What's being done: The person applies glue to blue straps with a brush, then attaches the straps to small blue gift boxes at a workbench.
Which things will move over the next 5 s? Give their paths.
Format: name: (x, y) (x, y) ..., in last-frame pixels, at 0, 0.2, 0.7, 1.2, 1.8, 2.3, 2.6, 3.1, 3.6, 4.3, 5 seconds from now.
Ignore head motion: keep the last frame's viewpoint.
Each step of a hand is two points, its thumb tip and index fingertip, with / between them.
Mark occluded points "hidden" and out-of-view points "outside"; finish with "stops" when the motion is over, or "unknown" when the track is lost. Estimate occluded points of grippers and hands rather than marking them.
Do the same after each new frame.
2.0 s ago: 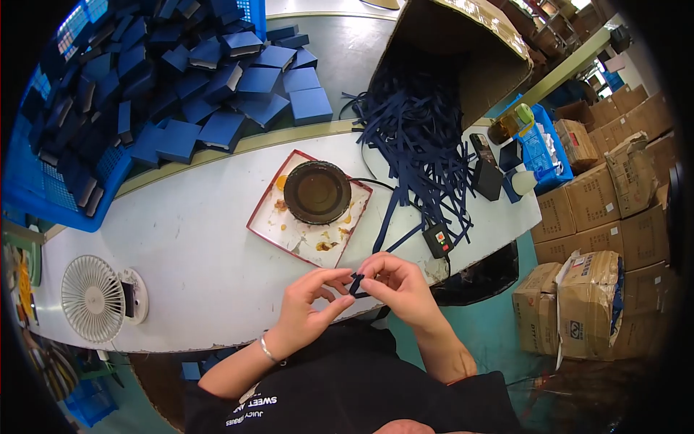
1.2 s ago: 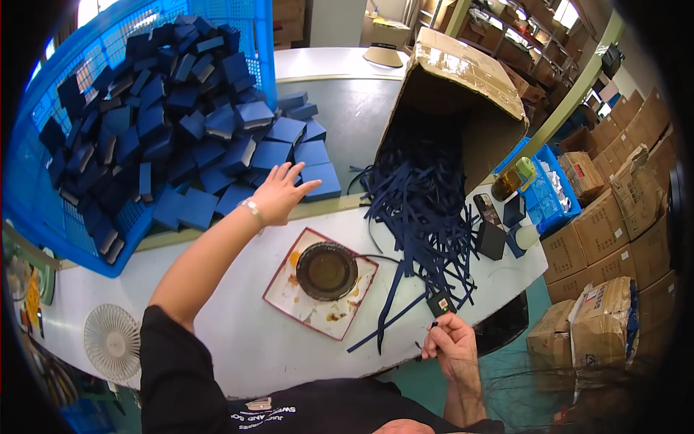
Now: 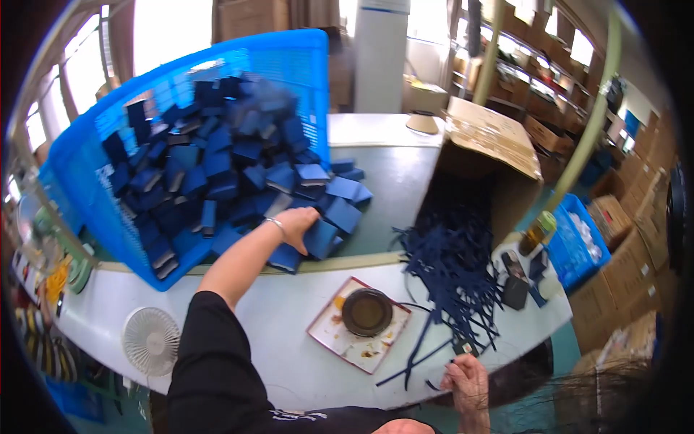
small blue gift box: (305, 217) (294, 246) (223, 340) (223, 340) (223, 340) (223, 340) (223, 340) (272, 340) (303, 320) (311, 309) (309, 274)
large blue plastic crate: (195, 146) (195, 146) (195, 146) (192, 159) (190, 159) (186, 169) stops
navy ribbon strap: (442, 380) (447, 375) (402, 374) (404, 371) (398, 375) (392, 380) (393, 384) (393, 384) (400, 358) (399, 351) (393, 354)
left hand: (303, 251)/(316, 219) (287, 260)/(301, 225) (242, 340)/(216, 287) (83, 191)/(82, 190) (86, 201)/(75, 195) (270, 377)/(250, 331) (264, 349)/(256, 321) (283, 366)/(304, 334) (318, 381)/(294, 335) (333, 378)/(296, 334) (340, 358)/(318, 315)
right hand: (450, 368)/(451, 364) (449, 371)/(451, 361) (412, 366)/(413, 361) (419, 367)/(421, 363) (404, 365)/(405, 363) (395, 374)/(396, 370) (398, 382)/(396, 376) (390, 379)/(387, 379) (395, 337)/(394, 342) (387, 329)/(389, 334) (388, 338)/(390, 343)

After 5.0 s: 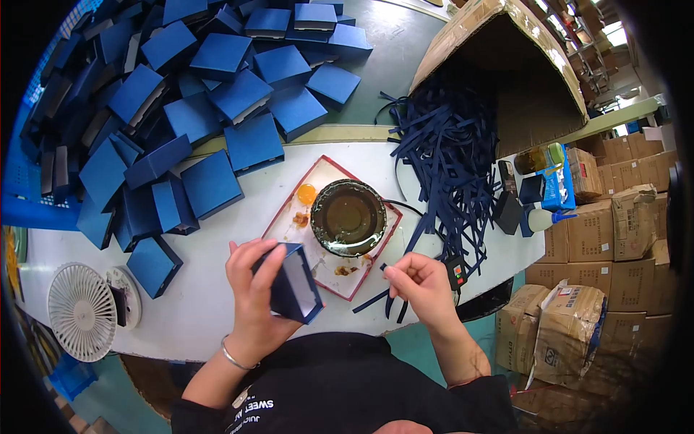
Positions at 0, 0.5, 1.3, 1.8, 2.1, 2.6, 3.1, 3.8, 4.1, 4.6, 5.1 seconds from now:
small blue gift box: (291, 283) (288, 307) (301, 303) (301, 307) (290, 297) (304, 306) (311, 292) (311, 287) (313, 292) (314, 305) (316, 310)
navy ribbon strap: (391, 295) (358, 323) (357, 316) (352, 315) (368, 308) (389, 291) (362, 285) (357, 286) (358, 293) (368, 305) (365, 313)
left hand: (317, 301)/(283, 248) (315, 301)/(326, 281) (322, 312)/(330, 294) (325, 314)/(319, 274) (309, 306)/(300, 266) (313, 320)/(297, 283) (315, 314)/(309, 274) (317, 311)/(310, 270) (322, 313)/(311, 269) (323, 321)/(328, 291) (331, 331)/(332, 302)
right hand: (386, 271)/(387, 278) (334, 319)/(349, 322) (332, 314)/(349, 312) (329, 324)/(334, 306) (403, 314)/(405, 304) (457, 263)/(448, 265) (388, 252)/(383, 259) (378, 247)/(378, 255) (379, 260)/(380, 267) (344, 302)/(354, 303) (343, 303)/(355, 308)

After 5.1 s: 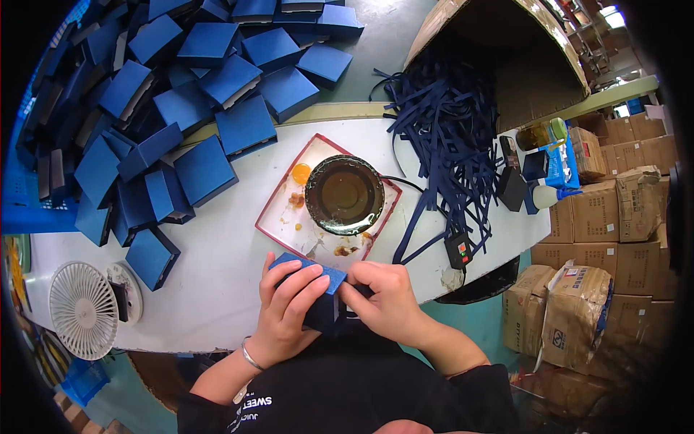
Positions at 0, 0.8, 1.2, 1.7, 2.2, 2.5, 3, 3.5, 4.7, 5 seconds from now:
small blue gift box: (311, 291) (309, 318) (269, 323) (239, 294) stops
navy ribbon strap: (363, 293) (361, 316) (345, 310) (224, 248) (212, 267) stops
navy ribbon strap: (409, 233) (409, 233) (409, 233) (407, 238) (434, 252) (446, 273) (438, 285) (443, 277) (429, 276) (449, 270)
left hand: (330, 314)/(328, 282) (336, 333)/(301, 284) (304, 327)/(241, 294) (251, 305)/(195, 294) (369, 328)/(375, 295) (428, 288)/(433, 269) (423, 287)/(426, 285) (418, 284)/(411, 291) (419, 299)/(417, 297) (396, 275)/(394, 281)
right hand: (341, 284)/(353, 288) (340, 335)/(345, 332) (396, 312)/(391, 311) (420, 201)/(428, 203) (466, 249)/(463, 247) (483, 275)/(470, 276) (488, 259)/(481, 264) (500, 268)/(497, 274) (450, 282)/(444, 284) (507, 277)/(508, 285)

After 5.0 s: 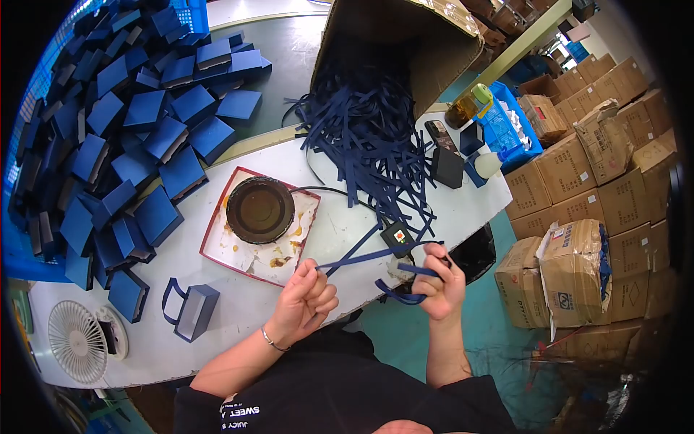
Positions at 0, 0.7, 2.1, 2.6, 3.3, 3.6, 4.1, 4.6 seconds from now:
navy ribbon strap: (167, 291) (167, 291) (167, 291) (167, 291) (167, 291) (167, 291) (191, 303) (190, 305)
navy ribbon strap: (374, 255) hidden (392, 227) (444, 244) (292, 314) (300, 302) (303, 266) (301, 265)
left hand: (312, 267)/(312, 274) (352, 274)/(345, 243) (342, 249)/(351, 262) (343, 277)/(342, 261) (292, 309)/(294, 300) (218, 331)/(206, 289) (225, 347)/(193, 274) (241, 339)/(187, 272)
right hand: (442, 246)/(443, 254) (426, 202)/(409, 210) (448, 195)/(421, 194) (462, 210)/(451, 216) (297, 309)/(294, 311) (307, 267)/(304, 272) (294, 227)/(294, 236) (293, 228)/(295, 237)

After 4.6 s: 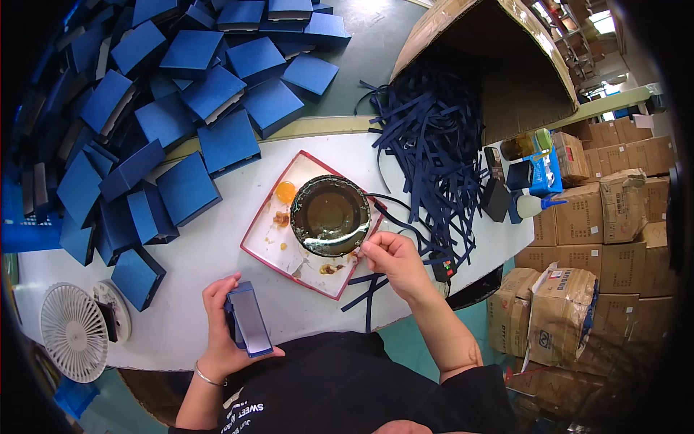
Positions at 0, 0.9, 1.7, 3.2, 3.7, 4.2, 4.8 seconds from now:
small blue gift box: (249, 319) (282, 307) (279, 304) hidden (299, 304) (300, 311) (287, 329)
navy ribbon strap: (229, 315) hidden hidden hidden (300, 310) hidden hidden
navy ribbon strap: (371, 291) (341, 325) (348, 314) (344, 289) (358, 322) (355, 312) (344, 322)
left hand: (286, 354)/(231, 278) (302, 319)/(304, 298) (296, 313)/(276, 276) unknown
right hand: (364, 244)/(362, 253) (320, 326)/(334, 325) (374, 320)/(373, 305) (364, 245)/(367, 252) (354, 290)/(358, 292) (332, 309)/(344, 308) (323, 331)/(327, 314)

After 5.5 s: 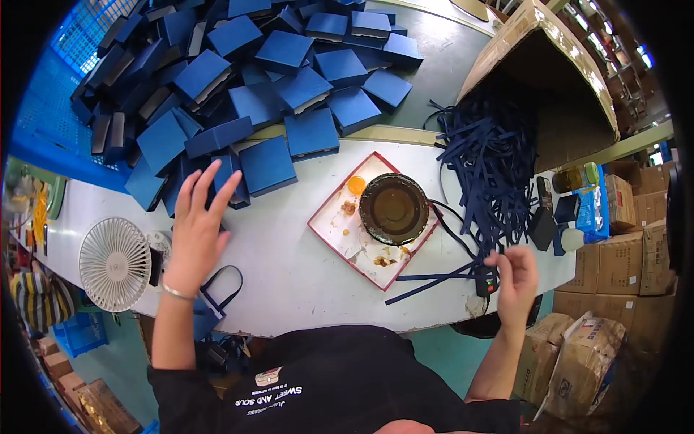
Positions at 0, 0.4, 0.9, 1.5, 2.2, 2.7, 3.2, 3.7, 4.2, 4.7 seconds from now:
small blue gift box: (230, 182) (247, 231) (315, 280) (320, 284) (342, 270) (346, 275) (344, 273) stops
navy ribbon strap: (483, 258) (457, 307) (441, 281) (438, 279) (418, 293) (395, 302) (395, 297) (435, 284) (396, 279) (394, 277)
left hand: (222, 233)/(236, 174) (245, 248)/(234, 222) (323, 308)/(307, 255) (340, 312)/(321, 245) (354, 287)/(348, 233) (361, 294)/(374, 268) (357, 293)/(363, 251) (347, 294)/(349, 251) (344, 292)/(347, 248) (352, 288)/(355, 244)
right hand: (501, 258)/(502, 251) (463, 277)/(456, 277) (426, 246)/(425, 252) (419, 236)/(423, 247) (396, 289)/(401, 292) (374, 299)/(387, 301) (386, 309)/(389, 292) (493, 278)/(489, 274) (430, 248)/(427, 255) (418, 237)/(418, 245)

